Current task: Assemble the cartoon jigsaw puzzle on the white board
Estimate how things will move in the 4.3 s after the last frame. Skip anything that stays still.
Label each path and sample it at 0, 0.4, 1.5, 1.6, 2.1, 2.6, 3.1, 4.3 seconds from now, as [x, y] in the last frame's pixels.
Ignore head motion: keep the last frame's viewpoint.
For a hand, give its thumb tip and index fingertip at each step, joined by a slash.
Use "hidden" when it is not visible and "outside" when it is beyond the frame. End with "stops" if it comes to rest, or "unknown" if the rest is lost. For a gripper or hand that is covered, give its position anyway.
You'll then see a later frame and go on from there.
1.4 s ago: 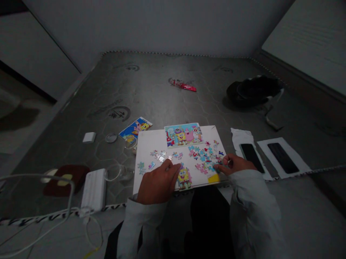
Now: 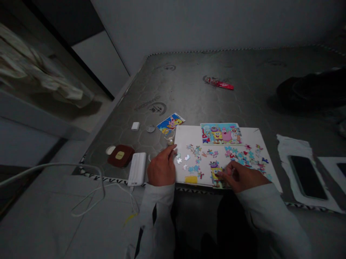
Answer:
small light-blue jigsaw piece: hidden hidden hidden hidden [245, 161] [244, 161] [242, 163] [213, 165]
left hand: [172, 153]/[175, 145] [187, 158]/[190, 156] [197, 163]/[198, 160] [197, 163]/[198, 161] [199, 160]/[199, 161] [201, 160]/[201, 160] [202, 161]/[202, 160] [204, 160]/[205, 160]
right hand: [221, 173]/[230, 177] [221, 176]/[227, 178] [215, 186]/[227, 187] [217, 184]/[228, 185] [246, 161]/[249, 162] [245, 161]/[247, 162] [243, 161]/[245, 162] [219, 167]/[216, 164]

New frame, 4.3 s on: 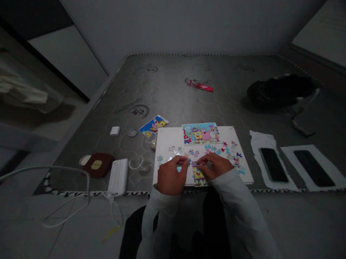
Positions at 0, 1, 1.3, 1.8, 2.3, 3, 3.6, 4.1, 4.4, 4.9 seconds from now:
small light-blue jigsaw piece: [195, 164] [193, 164] [192, 163] [194, 164] [210, 155] [206, 157] [199, 167] [197, 163] [205, 164] [220, 166]
left hand: [185, 161]/[187, 160] [187, 162]/[186, 160] [185, 162]/[186, 161] [180, 162]/[180, 161] [175, 163]/[174, 161] [165, 162]/[165, 162] [173, 174]/[172, 166] [174, 171]/[173, 168] [172, 171]/[173, 168] [179, 165]/[179, 165]
right hand: [200, 165]/[198, 163] [198, 167]/[195, 165] [198, 167]/[194, 166] [199, 163]/[197, 162] [209, 155]/[212, 160] [204, 156]/[208, 162] [200, 165]/[204, 167] [198, 171]/[198, 163] [194, 174]/[194, 170] [193, 177]/[195, 175]

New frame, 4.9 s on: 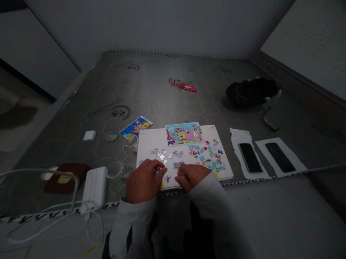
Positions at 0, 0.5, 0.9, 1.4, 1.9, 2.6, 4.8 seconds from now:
small light-blue jigsaw piece: [204, 165] [218, 165] [219, 165] [219, 162] [218, 162] [219, 162] [209, 163]
left hand: [163, 169]/[163, 168] [166, 173]/[164, 168] [160, 168]/[156, 164] [160, 166]/[158, 167] [160, 166]/[157, 167] [159, 165]/[156, 167] [139, 165]/[140, 161]
right hand: [178, 178]/[180, 176] [219, 167]/[223, 167] [221, 168]/[223, 166] [220, 165]/[221, 162] [219, 165]/[220, 163] [219, 164]/[221, 164] [210, 160]/[214, 161]

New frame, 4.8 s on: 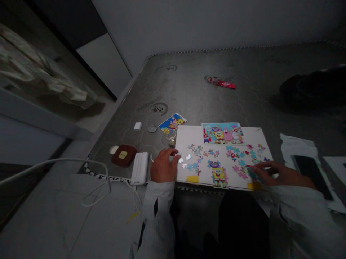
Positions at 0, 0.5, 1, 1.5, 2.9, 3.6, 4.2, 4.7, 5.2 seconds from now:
small light-blue jigsaw piece: [250, 169] [219, 170] [211, 164] [209, 164] [211, 165] [208, 165] stops
left hand: [177, 156]/[177, 153] [179, 161]/[178, 158] [178, 162]/[178, 160] [202, 163]/[202, 162] [191, 159]/[191, 159] [189, 163]/[188, 161] [185, 162]/[184, 161] [190, 160]/[190, 161] [189, 160]/[189, 161]
right hand: [253, 166]/[256, 168] [223, 168]/[224, 169] [214, 168]/[212, 160] [214, 168]/[210, 161] [213, 165]/[210, 164] [224, 159]/[224, 158] [230, 157]/[226, 163] [244, 162]/[232, 168] [244, 161]/[232, 170]

